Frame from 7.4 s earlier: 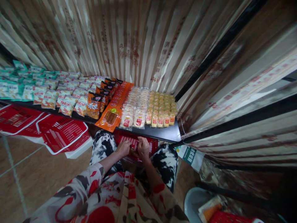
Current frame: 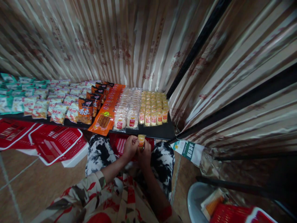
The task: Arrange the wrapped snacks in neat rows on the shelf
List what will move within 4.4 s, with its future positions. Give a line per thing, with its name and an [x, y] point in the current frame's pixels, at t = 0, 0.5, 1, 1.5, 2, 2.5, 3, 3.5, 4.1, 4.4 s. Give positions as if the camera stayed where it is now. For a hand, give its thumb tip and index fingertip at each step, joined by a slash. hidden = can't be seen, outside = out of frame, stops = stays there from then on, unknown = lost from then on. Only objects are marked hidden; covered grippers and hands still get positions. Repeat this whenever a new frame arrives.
small yellow wrapped cake: [142, 141] [144, 136] [144, 126] [143, 122] stops
left hand: [138, 140]/[138, 141] [138, 137]/[140, 136] [139, 132]/[143, 128] [139, 129]/[142, 126] [140, 129]/[142, 126] [141, 129]/[143, 125] [142, 128]/[143, 126] [142, 129]/[144, 127] [140, 132]/[143, 129] [139, 134]/[143, 130]
right hand: [139, 145]/[143, 139] [141, 139]/[145, 133] [143, 130]/[146, 124] [143, 127]/[147, 121] [143, 126]/[145, 122] [143, 127]/[145, 121] [144, 127]/[143, 121] [144, 127]/[143, 122] [144, 128]/[143, 123] [145, 129]/[142, 126]

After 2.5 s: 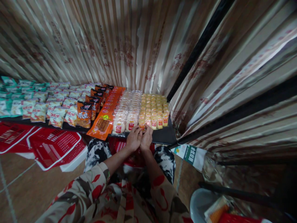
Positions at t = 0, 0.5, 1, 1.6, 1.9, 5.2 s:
left hand: [140, 133]/[143, 129] [141, 133]/[143, 130] [142, 133]/[144, 131] [140, 137]/[143, 133] [139, 138]/[143, 134] [133, 157]/[135, 153]
right hand: [143, 131]/[145, 125] [144, 131]/[143, 125] [144, 131]/[143, 126] [144, 132]/[142, 127] [144, 133]/[141, 131] [134, 151]/[135, 153]

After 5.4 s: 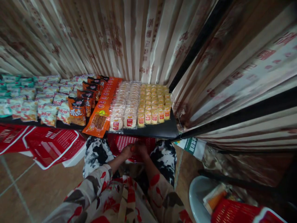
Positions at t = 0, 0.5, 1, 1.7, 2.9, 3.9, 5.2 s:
small yellow wrapped cake: hidden [135, 146] [136, 144] [140, 144] [148, 133] [149, 122] [148, 119]
right hand: [134, 143]/[136, 145] [139, 140]/[136, 144] [139, 144]/[137, 143] [144, 145]/[145, 140] [147, 141]/[151, 133] [147, 127]/[152, 122] [150, 126]/[148, 124]

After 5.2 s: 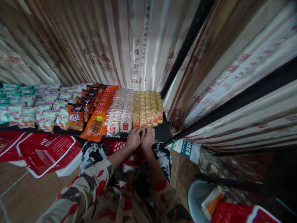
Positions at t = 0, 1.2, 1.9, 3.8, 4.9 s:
left hand: [138, 135]/[144, 128] [138, 138]/[142, 130] [139, 150]/[141, 147] unknown
right hand: [145, 129]/[143, 128] [145, 131]/[143, 129] [142, 144]/[137, 144] unknown

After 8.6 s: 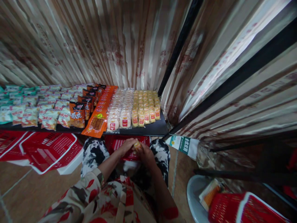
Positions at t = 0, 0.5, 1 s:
small yellow wrapped cake: [137, 147] [143, 141] [150, 135]
left hand: [139, 140]/[137, 145] [143, 141]/[142, 139] [146, 134]/[147, 131]
right hand: [139, 148]/[137, 143] [143, 143]/[143, 138] [148, 137]/[151, 133]

